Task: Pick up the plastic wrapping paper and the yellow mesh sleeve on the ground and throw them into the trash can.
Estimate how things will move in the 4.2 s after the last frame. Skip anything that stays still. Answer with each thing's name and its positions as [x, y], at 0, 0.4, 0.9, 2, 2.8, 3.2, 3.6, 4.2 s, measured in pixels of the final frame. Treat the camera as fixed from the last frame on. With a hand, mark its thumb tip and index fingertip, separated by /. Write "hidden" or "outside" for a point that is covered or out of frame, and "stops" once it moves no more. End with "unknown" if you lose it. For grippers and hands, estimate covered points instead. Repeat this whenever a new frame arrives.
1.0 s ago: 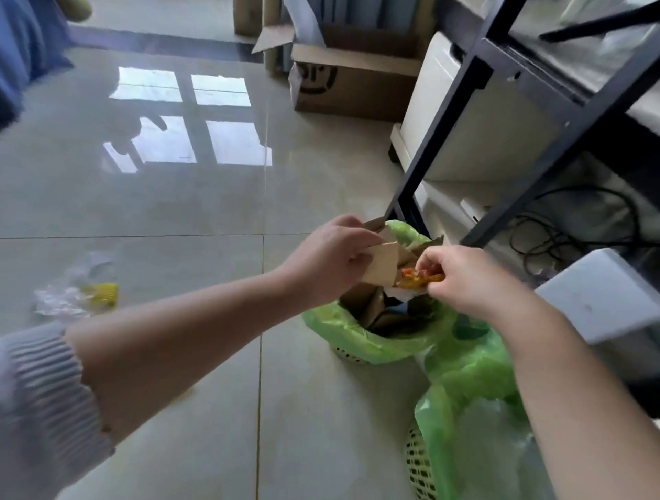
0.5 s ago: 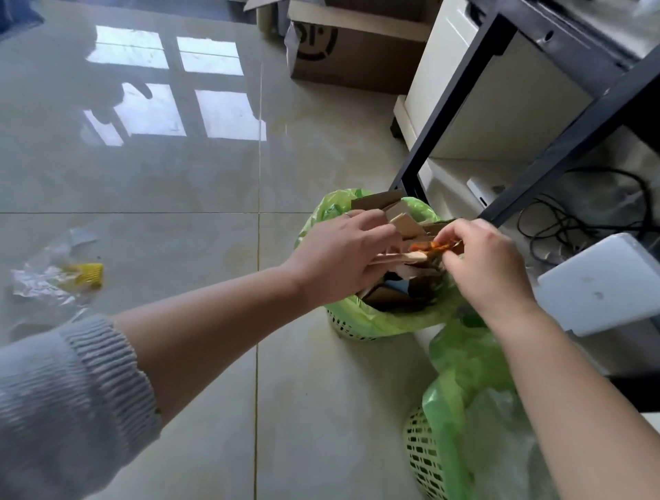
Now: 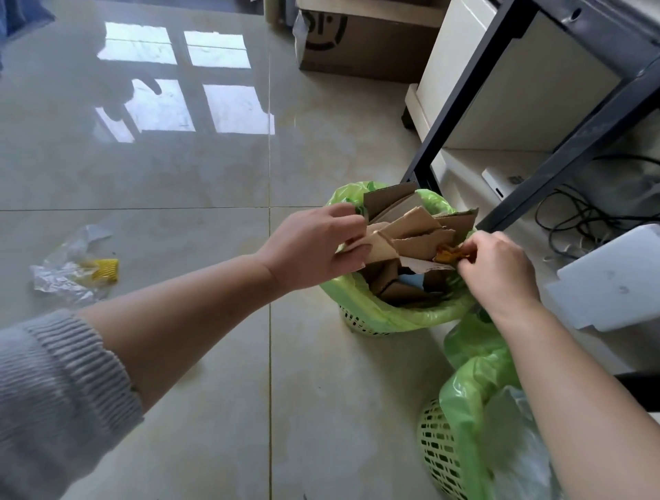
brown cardboard piece: [375, 247] [396, 250] hidden hidden hidden hidden [378, 249] [378, 249]
orange scrap: [450, 254] [432, 255] hidden hidden hidden hidden [432, 251] [432, 251]
large clear plastic wrapper: [66, 271] [66, 271] [66, 271] [66, 271] [35, 290] [129, 277] [237, 314] [550, 397]
yellow mesh sleeve: [100, 271] [100, 271] [100, 271] [100, 271] [98, 284] [162, 264] [302, 334] outside
yellow mesh sleeve: hidden hidden [156, 341] [129, 301] [119, 295] [166, 297] [298, 385] outside
left hand: [369, 244]/[348, 244] [392, 243]/[387, 238] [217, 197]/[217, 193] [62, 314]/[53, 284] [44, 314]/[39, 319] [118, 261]/[116, 264] [255, 301]/[250, 300] [631, 376]/[563, 401]
right hand: [468, 256]/[465, 249] [446, 258]/[443, 251] [299, 198]/[304, 200] [127, 303]/[129, 296] [103, 285]/[105, 276] [146, 274]/[163, 277] [284, 341]/[285, 342] outside

